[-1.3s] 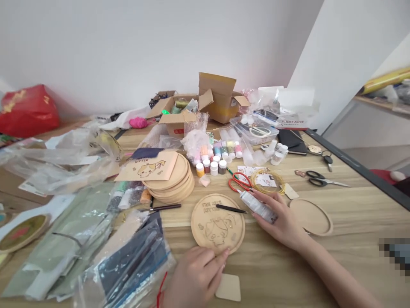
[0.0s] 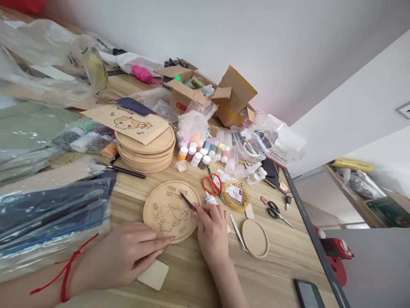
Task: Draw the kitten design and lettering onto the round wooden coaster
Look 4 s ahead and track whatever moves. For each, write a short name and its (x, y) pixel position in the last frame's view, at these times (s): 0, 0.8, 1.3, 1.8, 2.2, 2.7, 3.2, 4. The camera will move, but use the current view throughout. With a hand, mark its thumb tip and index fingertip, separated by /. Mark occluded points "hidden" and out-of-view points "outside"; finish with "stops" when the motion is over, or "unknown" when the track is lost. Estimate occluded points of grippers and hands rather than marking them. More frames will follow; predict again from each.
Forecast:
black tweezers: (189, 203) (205, 213) (209, 213) (211, 218) (211, 223) (202, 227) (191, 233) (193, 232)
left hand: (161, 246)/(173, 243) (159, 255)/(168, 248) (164, 254)/(174, 217) (163, 250)/(174, 212) (156, 302)/(162, 264) (160, 271)/(159, 256) (159, 257)/(160, 251) (165, 257)/(169, 239)
right hand: (200, 212)/(192, 203) (212, 218)/(210, 215) (205, 223)/(203, 214) (205, 223)/(207, 218) (206, 223)/(208, 223) (193, 227)/(194, 228) (180, 234)/(183, 236) (182, 230)/(187, 236)

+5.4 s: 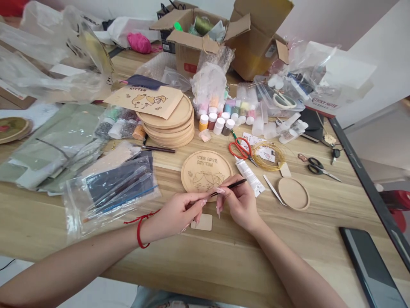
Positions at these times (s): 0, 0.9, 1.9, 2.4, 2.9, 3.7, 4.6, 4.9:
black tweezers: (229, 187) (231, 191) (229, 199) (232, 195) (241, 181) (235, 180) (225, 182) (226, 183)
left hand: (206, 203)/(213, 198) (205, 204)/(214, 197) (205, 203)/(214, 200) (207, 201)/(213, 198) (210, 242)/(205, 210) (210, 231)/(204, 209) stops
right hand: (220, 187)/(224, 190) (220, 191)/(222, 195) (215, 199)/(217, 201) (219, 195)/(220, 198) (232, 179)/(235, 184) (226, 177)/(232, 184) (215, 182)/(220, 186) (216, 184)/(220, 186)

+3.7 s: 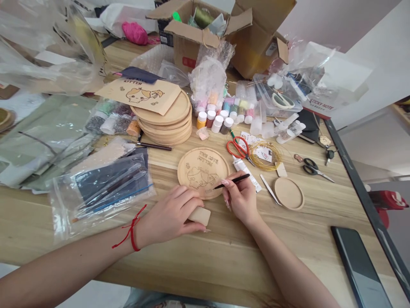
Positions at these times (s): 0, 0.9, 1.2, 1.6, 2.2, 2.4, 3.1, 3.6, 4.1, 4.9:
black tweezers: (233, 181) (223, 182) stops
left hand: (206, 232)/(201, 209) (205, 231)/(201, 210) (205, 230)/(201, 209) (208, 227)/(202, 192) (207, 225)/(204, 190) (207, 225)/(204, 191) (207, 222)/(204, 191) stops
right hand: (224, 177)/(229, 184) (213, 182)/(217, 186) stops

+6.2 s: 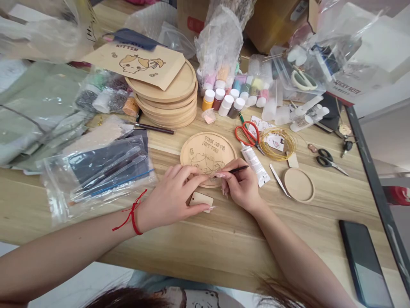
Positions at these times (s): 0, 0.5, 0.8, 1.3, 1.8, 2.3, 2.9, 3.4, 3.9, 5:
black tweezers: (231, 170) (232, 170) (231, 171) (232, 171) (232, 171) (247, 165) (247, 162) (246, 163) (245, 164) (235, 159)
left hand: (210, 208)/(209, 178) (209, 207)/(208, 179) (209, 207)/(208, 178) (209, 208)/(208, 178) (209, 208)/(208, 179) (209, 214)/(201, 193) (211, 213)/(201, 202) (204, 195)/(193, 137) (204, 192)/(198, 140) (142, 121)/(137, 146)
right hand: (220, 172)/(225, 174) (220, 172)/(226, 174) (220, 172)/(225, 174) (220, 173)/(225, 174) (221, 172)/(226, 174) (240, 158)/(243, 165) (253, 155)/(247, 162) (253, 154)/(245, 162) (250, 151)/(241, 163) (234, 160)/(231, 150)

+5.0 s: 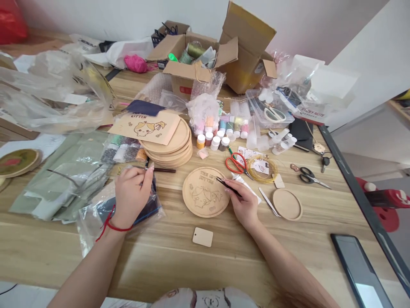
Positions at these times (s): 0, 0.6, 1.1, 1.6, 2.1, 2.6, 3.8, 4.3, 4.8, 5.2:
short piece of gold wire: hidden hidden hidden hidden hidden hidden hidden (222, 175) (220, 195) (215, 220)
left hand: (153, 171)/(150, 190) (168, 180)/(157, 198) (168, 179)/(163, 194) (171, 183)/(166, 197) (177, 188)/(169, 202) (178, 190)/(173, 203) unknown
right hand: (227, 190)/(223, 182) (232, 186)/(228, 177) (271, 171)/(287, 164) (221, 167)/(216, 170) (210, 158)/(208, 161) (221, 156)/(215, 161) (221, 159)/(218, 164) (228, 174)/(223, 179) (226, 194)/(222, 199) (225, 217)/(217, 223)

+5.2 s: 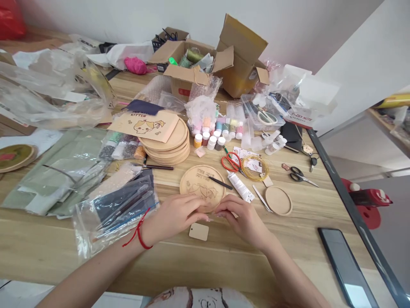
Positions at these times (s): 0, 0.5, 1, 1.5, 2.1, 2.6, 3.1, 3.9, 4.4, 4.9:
short piece of gold wire: (211, 213) (207, 220) (208, 226) (208, 230) (206, 226) (206, 224) (206, 223) (207, 220) (208, 220) (207, 216)
left hand: (206, 220)/(207, 211) (203, 215)/(203, 220) (204, 227)/(201, 228) (202, 230)/(198, 232) (202, 220)/(198, 231) (202, 217)/(196, 228) (201, 217)/(197, 228) (203, 212)/(203, 218) (203, 210)/(205, 223) (201, 208)/(202, 215)
right hand: (220, 210)/(213, 216) (211, 222)/(204, 217) (213, 223)/(207, 229) (213, 231)/(210, 235) (207, 237)/(207, 237) (209, 234)/(207, 238) (209, 233)/(209, 238) (210, 226)/(208, 227) (211, 224)/(206, 227) (214, 222)/(212, 220)

